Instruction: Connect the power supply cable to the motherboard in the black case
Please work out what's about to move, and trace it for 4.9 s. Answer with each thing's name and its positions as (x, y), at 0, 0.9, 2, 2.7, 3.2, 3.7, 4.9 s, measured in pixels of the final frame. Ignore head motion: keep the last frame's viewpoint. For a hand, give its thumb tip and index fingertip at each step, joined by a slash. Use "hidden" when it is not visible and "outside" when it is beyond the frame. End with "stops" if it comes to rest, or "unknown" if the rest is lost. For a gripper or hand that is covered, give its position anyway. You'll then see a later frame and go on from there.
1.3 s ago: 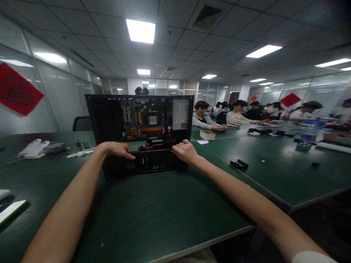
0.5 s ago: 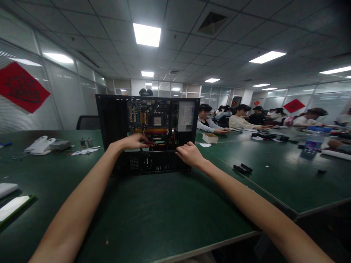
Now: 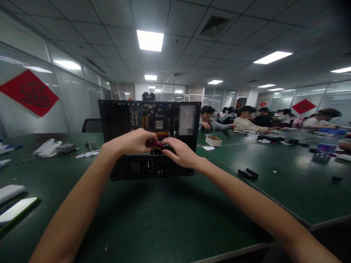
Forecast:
multicolored power supply cable: (159, 145) (156, 144) (161, 138) (163, 137) (161, 140) stops
left hand: (152, 149)/(157, 147) (152, 157)/(157, 146) (157, 140)/(162, 124) (155, 137)/(161, 121) (157, 144)/(162, 129) (157, 145)/(160, 130) (155, 135)/(157, 134)
right hand: (161, 151)/(160, 146) (155, 151)/(168, 152) (154, 133)/(158, 140) (154, 137)/(159, 138) (156, 142)/(158, 143) (156, 145)/(157, 146) (166, 134)/(162, 134)

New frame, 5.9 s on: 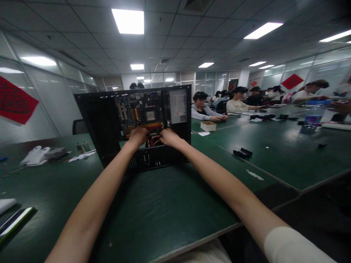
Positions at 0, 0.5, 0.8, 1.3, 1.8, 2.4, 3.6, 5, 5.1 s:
right hand: (160, 139)/(160, 138) (161, 138)/(159, 136) (154, 134)/(152, 134) (156, 135)/(154, 133) (156, 134)/(155, 133) (155, 134)/(154, 133) (159, 134)/(157, 135) stops

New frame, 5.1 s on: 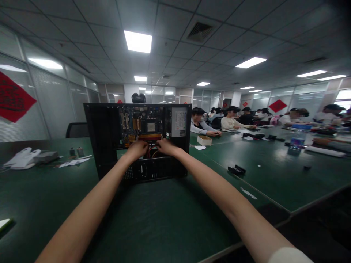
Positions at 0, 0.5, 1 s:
left hand: (148, 146)/(148, 148) (144, 147)/(142, 152) (146, 149)/(141, 155)
right hand: (157, 146)/(156, 146) (165, 158)/(167, 156) (163, 158)/(168, 157)

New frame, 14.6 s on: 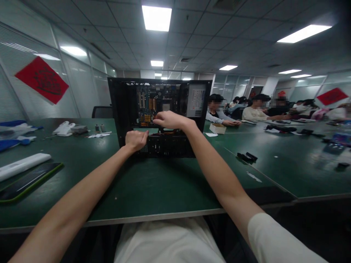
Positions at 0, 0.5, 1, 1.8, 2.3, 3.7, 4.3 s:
multicolored power supply cable: (167, 131) (166, 133) (159, 131) (168, 120) (166, 114) (159, 122) (160, 124)
left hand: (148, 131)/(144, 138) (150, 130)/(146, 137) (158, 134)/(159, 126) (162, 127)/(169, 121) (159, 113)/(167, 98) (156, 121)/(160, 115) (158, 121)/(158, 120)
right hand: (153, 122)/(157, 126) (155, 132)/(160, 134) (157, 134)/(162, 134) (157, 110)/(170, 118) (159, 106)/(168, 113) (162, 116)/(158, 115) (167, 120)/(164, 119)

